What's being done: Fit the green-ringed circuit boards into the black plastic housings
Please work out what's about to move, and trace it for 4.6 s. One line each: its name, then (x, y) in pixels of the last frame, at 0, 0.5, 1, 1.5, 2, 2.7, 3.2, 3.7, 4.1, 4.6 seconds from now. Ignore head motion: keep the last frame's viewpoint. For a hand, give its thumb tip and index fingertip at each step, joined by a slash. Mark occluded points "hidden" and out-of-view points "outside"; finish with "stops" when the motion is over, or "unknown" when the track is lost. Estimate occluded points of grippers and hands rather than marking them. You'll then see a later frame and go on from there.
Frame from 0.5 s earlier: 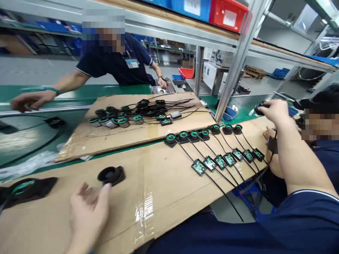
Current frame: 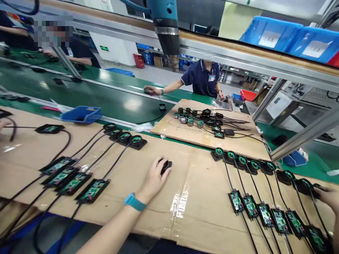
black housing with green-ringed board and cable: (317, 177) (282, 176) (282, 176) (282, 176) (282, 176) hidden hidden hidden hidden hidden
black plastic housing: (166, 167) (158, 164) (157, 164) (158, 165) (152, 168) (157, 168) (156, 168) (165, 161) (162, 161) (133, 130)
green-ringed circuit board with cable: hidden (194, 121) (186, 119) (182, 124) (145, 169) (150, 171) (140, 174) (149, 166) (149, 164) (121, 129)
left hand: (169, 167)/(169, 159) (161, 166)/(154, 154) (159, 166)/(153, 154) (159, 167)/(154, 157) (154, 173)/(148, 164) (151, 175)/(153, 163) (158, 185)/(140, 158) (124, 182)/(116, 164) (122, 175)/(130, 167) (156, 164)/(152, 159)

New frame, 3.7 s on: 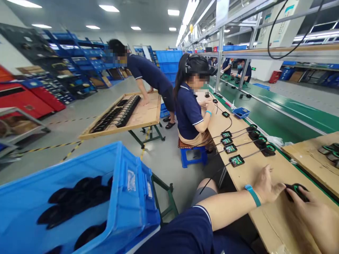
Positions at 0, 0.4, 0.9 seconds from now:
black plastic housing: (297, 193) (295, 189) (294, 146)
green-ringed circuit board with cable: (298, 190) (298, 188) (299, 145)
left hand: (285, 188)/(270, 164) (277, 177)/(273, 172) (330, 204)/(314, 190)
right hand: (287, 187)/(293, 187) (289, 185)/(292, 184) (295, 147)/(297, 148)

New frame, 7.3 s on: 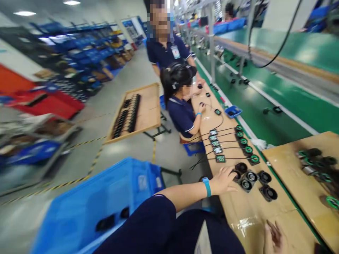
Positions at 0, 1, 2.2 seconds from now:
black plastic housing: (105, 224) (105, 224) (151, 189)
black plastic housing: (125, 213) (94, 187) (264, 243)
left hand: (238, 196)/(237, 176) (100, 226)/(103, 217) (162, 187)/(163, 185)
right hand: (267, 228)/(278, 222) (100, 201)/(100, 189) (259, 240)/(265, 235)

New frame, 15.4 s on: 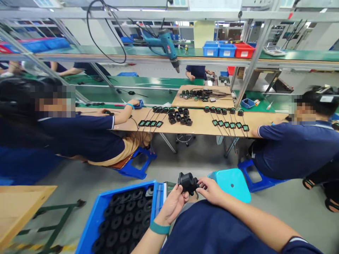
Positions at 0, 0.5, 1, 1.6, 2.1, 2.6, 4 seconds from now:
handful of black plastic housings: (188, 183) (181, 140) (196, 118) (205, 111) (203, 111) (201, 111) hidden
left hand: (181, 185)/(185, 182) (173, 137)/(178, 139) (194, 117)/(195, 120) (203, 109)/(204, 113) (201, 109)/(203, 114) (200, 110)/(201, 115) (102, 121)/(114, 127)
right hand: (196, 191)/(196, 186) (185, 144)/(188, 144) (197, 120)/(200, 120) (204, 114)/(206, 112) (202, 110)/(204, 110) (201, 102)/(205, 104) (120, 125)/(123, 128)

